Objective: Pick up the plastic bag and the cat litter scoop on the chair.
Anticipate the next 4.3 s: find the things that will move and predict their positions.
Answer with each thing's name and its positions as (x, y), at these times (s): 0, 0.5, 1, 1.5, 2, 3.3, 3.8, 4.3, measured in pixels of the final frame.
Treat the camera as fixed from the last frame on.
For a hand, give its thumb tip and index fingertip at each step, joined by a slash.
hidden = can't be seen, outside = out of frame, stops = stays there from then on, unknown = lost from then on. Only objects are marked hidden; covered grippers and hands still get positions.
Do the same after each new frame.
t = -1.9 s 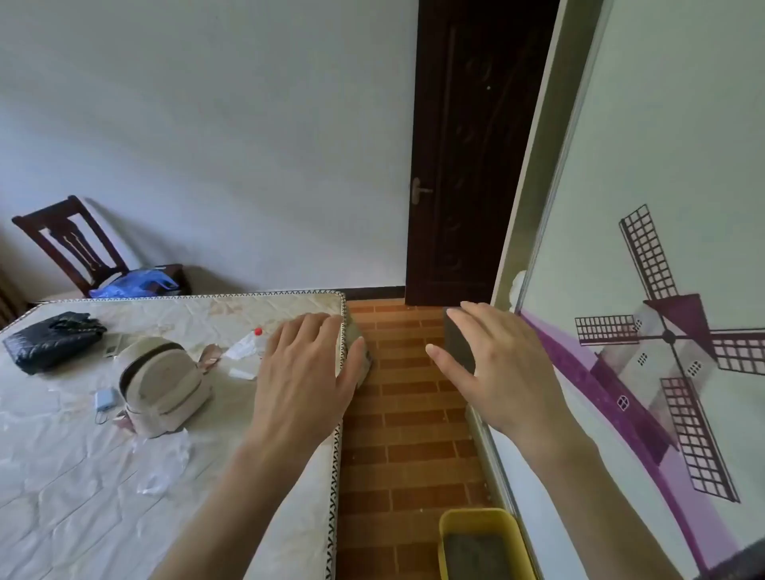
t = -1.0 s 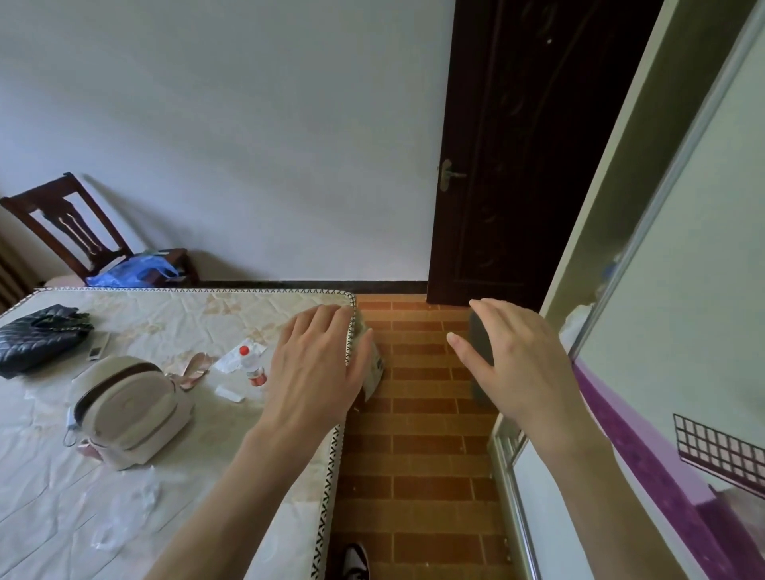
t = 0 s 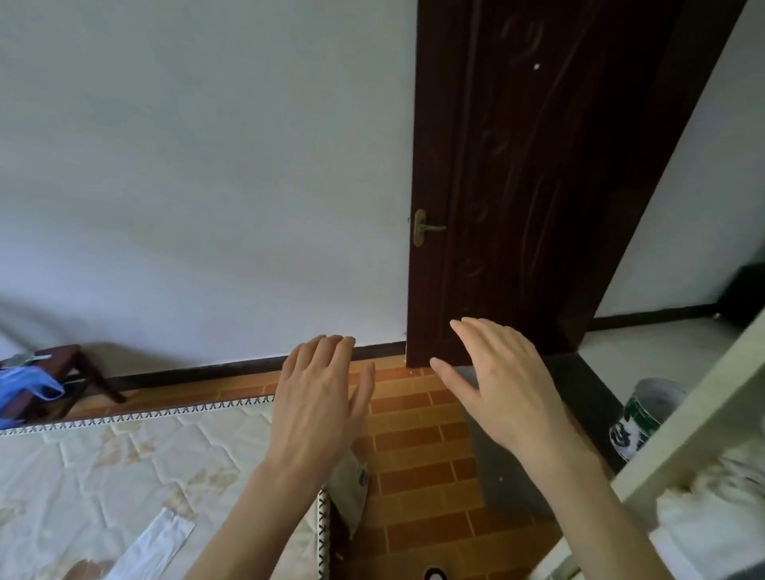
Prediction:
left hand: (364, 366)/(348, 349) (389, 243)/(375, 239) (367, 204)/(354, 204) (321, 171)/(310, 172) (271, 169)/(257, 170) (100, 207)/(85, 209) (35, 225)/(17, 233) outside
right hand: (436, 363)/(456, 334) (429, 244)/(438, 233) (394, 201)/(400, 190) (346, 170)/(349, 164) (286, 165)/(285, 165) (120, 190)/(110, 191) (59, 208)/(51, 205) (9, 234)/(2, 229)

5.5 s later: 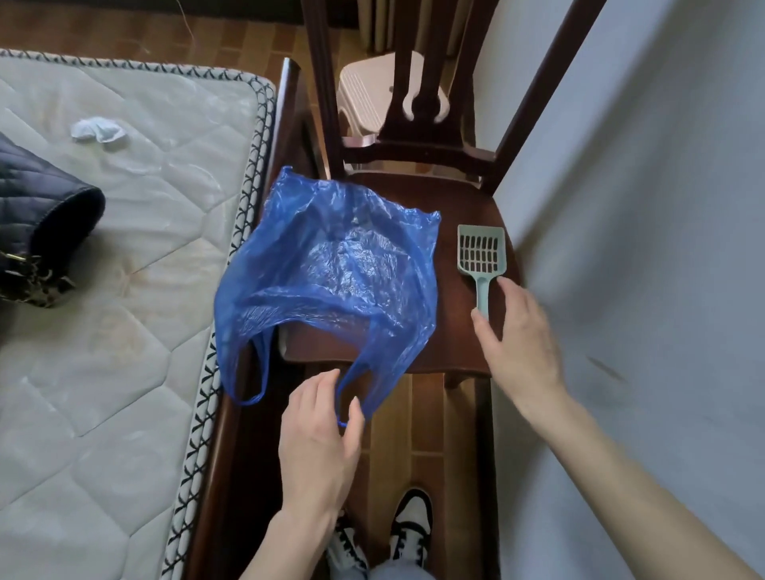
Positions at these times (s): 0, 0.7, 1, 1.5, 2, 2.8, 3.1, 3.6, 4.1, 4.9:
blue plastic bag: (335, 269) (335, 269) (335, 269) (335, 269) (335, 269) (335, 269) (342, 273) (359, 280) (345, 299) (303, 285)
pale green litter scoop: (480, 259) (487, 263) (479, 290) (465, 293) (461, 299) (454, 292) (458, 297) (472, 302) (463, 314) (494, 281)
left hand: (355, 406)/(339, 374) (303, 387)/(279, 362) (282, 397)/(261, 362) (256, 411)/(261, 398) (266, 383)/(263, 364) (236, 403)/(201, 381) (267, 391)/(270, 375) (369, 412)/(365, 414) (414, 428)/(400, 425) (295, 337)/(307, 369)
right hand: (478, 312)/(501, 282) (474, 299)/(500, 298) (474, 326)/(482, 326) (460, 330)/(464, 332) (452, 335)/(459, 336) (447, 333)/(455, 332) (449, 337)/(457, 337) (463, 341)/(469, 341) (455, 347)/(457, 348) (478, 343)/(487, 347)

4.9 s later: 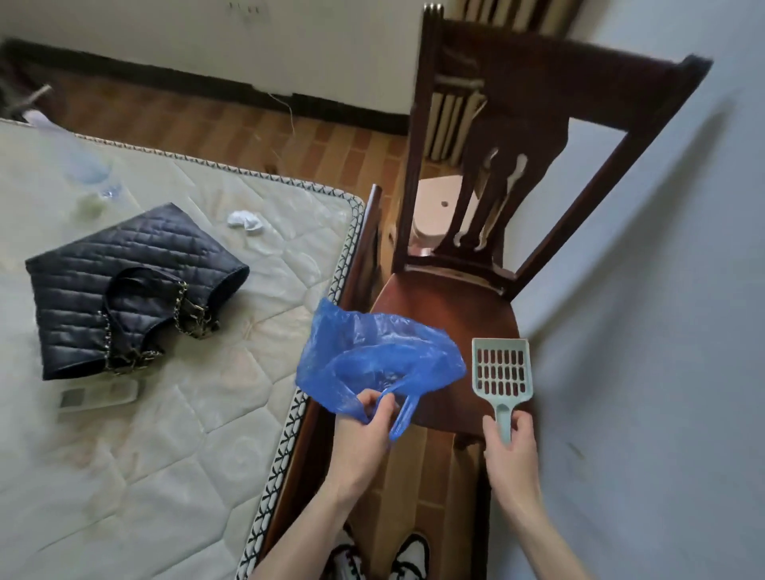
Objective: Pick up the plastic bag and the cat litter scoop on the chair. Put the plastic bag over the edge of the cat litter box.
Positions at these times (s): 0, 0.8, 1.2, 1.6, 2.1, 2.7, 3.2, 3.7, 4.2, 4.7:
blue plastic bag: (378, 356) (140, 446) outside hidden hidden hidden hidden hidden hidden hidden
pale green litter scoop: (502, 378) (312, 297) (31, 464) outside hidden hidden hidden hidden hidden hidden
left hand: (389, 396)/(395, 416) (101, 417)/(93, 471) outside unknown
right hand: (487, 417)/(493, 420) (322, 347)/(323, 365) (100, 512)/(130, 526) outside unknown

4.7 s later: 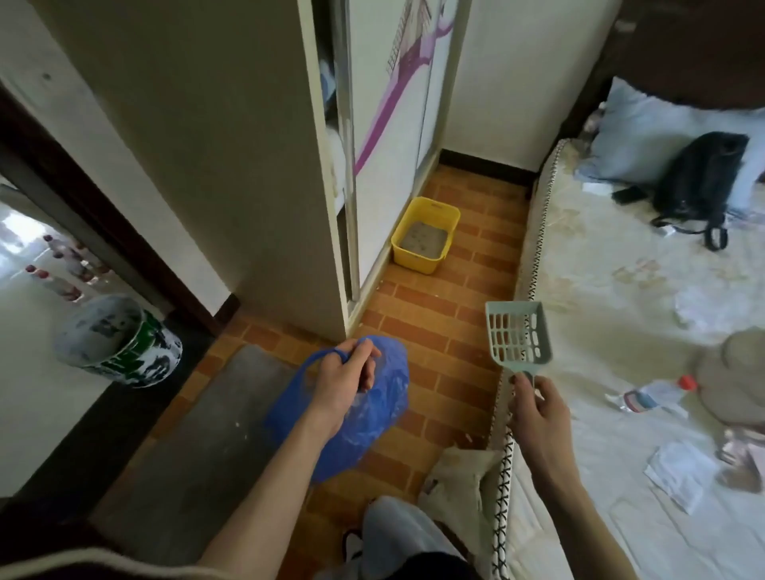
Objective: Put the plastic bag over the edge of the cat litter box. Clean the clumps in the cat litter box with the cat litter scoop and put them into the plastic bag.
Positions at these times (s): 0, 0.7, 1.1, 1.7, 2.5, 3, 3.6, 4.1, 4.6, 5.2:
blue plastic bag: (347, 409) (417, 272) (451, 222) (475, 168) (482, 146) (484, 154) (473, 135) (459, 178) (442, 245) (430, 246)
pale green litter scoop: (519, 341) (538, 232) (536, 177) (515, 136) (493, 123) (506, 117) (516, 123) (502, 155) (481, 231) (437, 246)
left hand: (368, 343)/(377, 362) (436, 230)/(440, 243) (470, 185)/(471, 200) (481, 140)/(486, 149) (492, 130)/(493, 140) (444, 139)/(443, 152) (451, 133)/(447, 139) (426, 177)/(427, 185) (415, 239)/(416, 246) (416, 239)/(420, 244)
right hand: (520, 374)/(507, 376) (535, 252)/(525, 259) (532, 195)/(526, 202) (511, 152)/(512, 156) (496, 135)/(496, 138) (506, 124)/(503, 129) (512, 132)/(513, 139) (500, 164)/(501, 169) (478, 239)/(479, 243) (445, 247)/(446, 250)

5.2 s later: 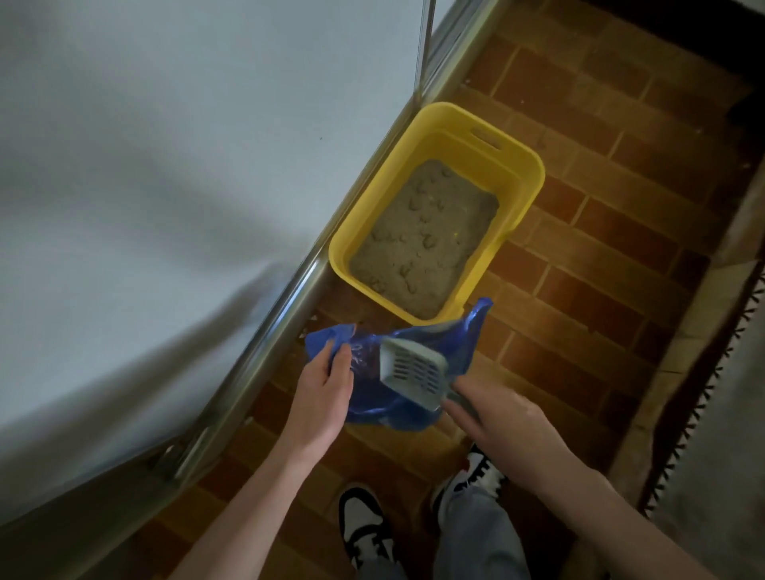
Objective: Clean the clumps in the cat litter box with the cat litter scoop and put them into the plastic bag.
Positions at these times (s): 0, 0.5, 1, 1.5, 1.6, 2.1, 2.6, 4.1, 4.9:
blue plastic bag: (394, 377) (399, 378) (405, 371) (422, 385) (421, 374) (406, 363) (395, 368) (383, 370) (380, 367)
pale green litter scoop: (418, 374) (380, 354) (416, 368) (430, 340) (432, 310) (434, 261) (431, 276) (421, 276) (425, 261)
bunch of cat litter clumps: (406, 277) (406, 277) (406, 277) (406, 277) (406, 277) (406, 277) (406, 277) (407, 267) (413, 252)
left hand: (348, 345)/(364, 354) (364, 326)/(372, 345) (347, 319)/(364, 322) (366, 299)/(371, 315) (371, 291)/(377, 312) (359, 287)/(365, 300) (354, 283)/(359, 298) (358, 273)/(371, 277) (363, 267)/(370, 273)
right hand: (443, 401)/(448, 399) (411, 353)/(406, 352) (450, 374)/(445, 372) (454, 336)/(462, 341) (460, 304)/(468, 318) (445, 255)/(461, 267) (443, 270)/(456, 279) (440, 281)/(441, 297) (445, 270)/(441, 283)

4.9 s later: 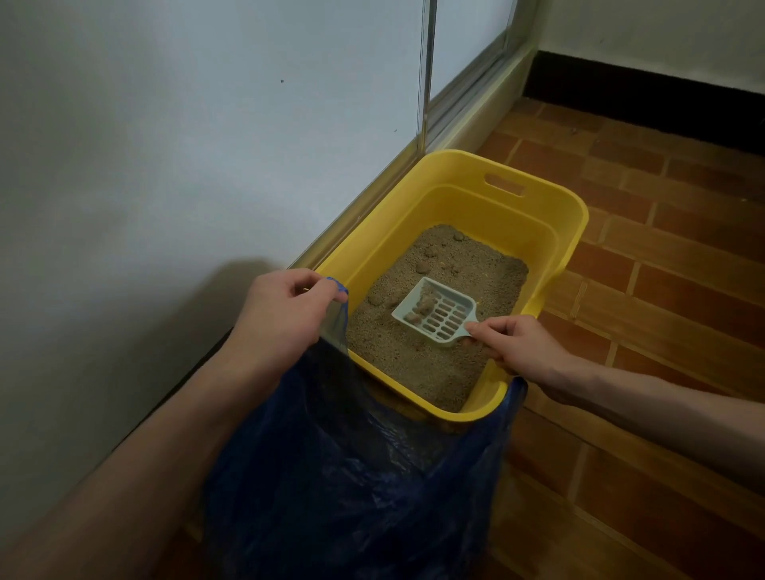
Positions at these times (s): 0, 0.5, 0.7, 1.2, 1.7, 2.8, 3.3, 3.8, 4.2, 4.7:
blue plastic bag: (359, 478) (356, 481) (354, 481) (350, 484) (347, 486) (316, 522) (316, 529) (312, 539) (312, 538) (314, 505)
pale green litter scoop: (439, 312) (428, 322) (425, 320) (440, 295) (418, 311) (324, 399) (316, 439) (321, 460) (314, 440) (356, 395)
bunch of cat litter clumps: (421, 307) (411, 318) (408, 316) (425, 290) (399, 306) (308, 403) (301, 444) hidden hidden hidden
left hand: (337, 286)/(349, 298) (331, 283)/(347, 296) (325, 283)/(344, 297) (323, 284)/(342, 299) (317, 289)/(335, 304) (289, 342)/(292, 372) (295, 338)/(308, 353) (295, 359)/(306, 380) (292, 358)/(293, 385) (296, 329)/(301, 351)
right hand: (469, 324)/(465, 347) (460, 328)/(457, 354) (459, 330)/(453, 355) (472, 311)/(466, 334) (458, 319)/(455, 348) (353, 386)/(379, 419) (338, 426)/(362, 442) (344, 466)/(353, 461) (351, 440)/(348, 428) (390, 406)/(396, 410)

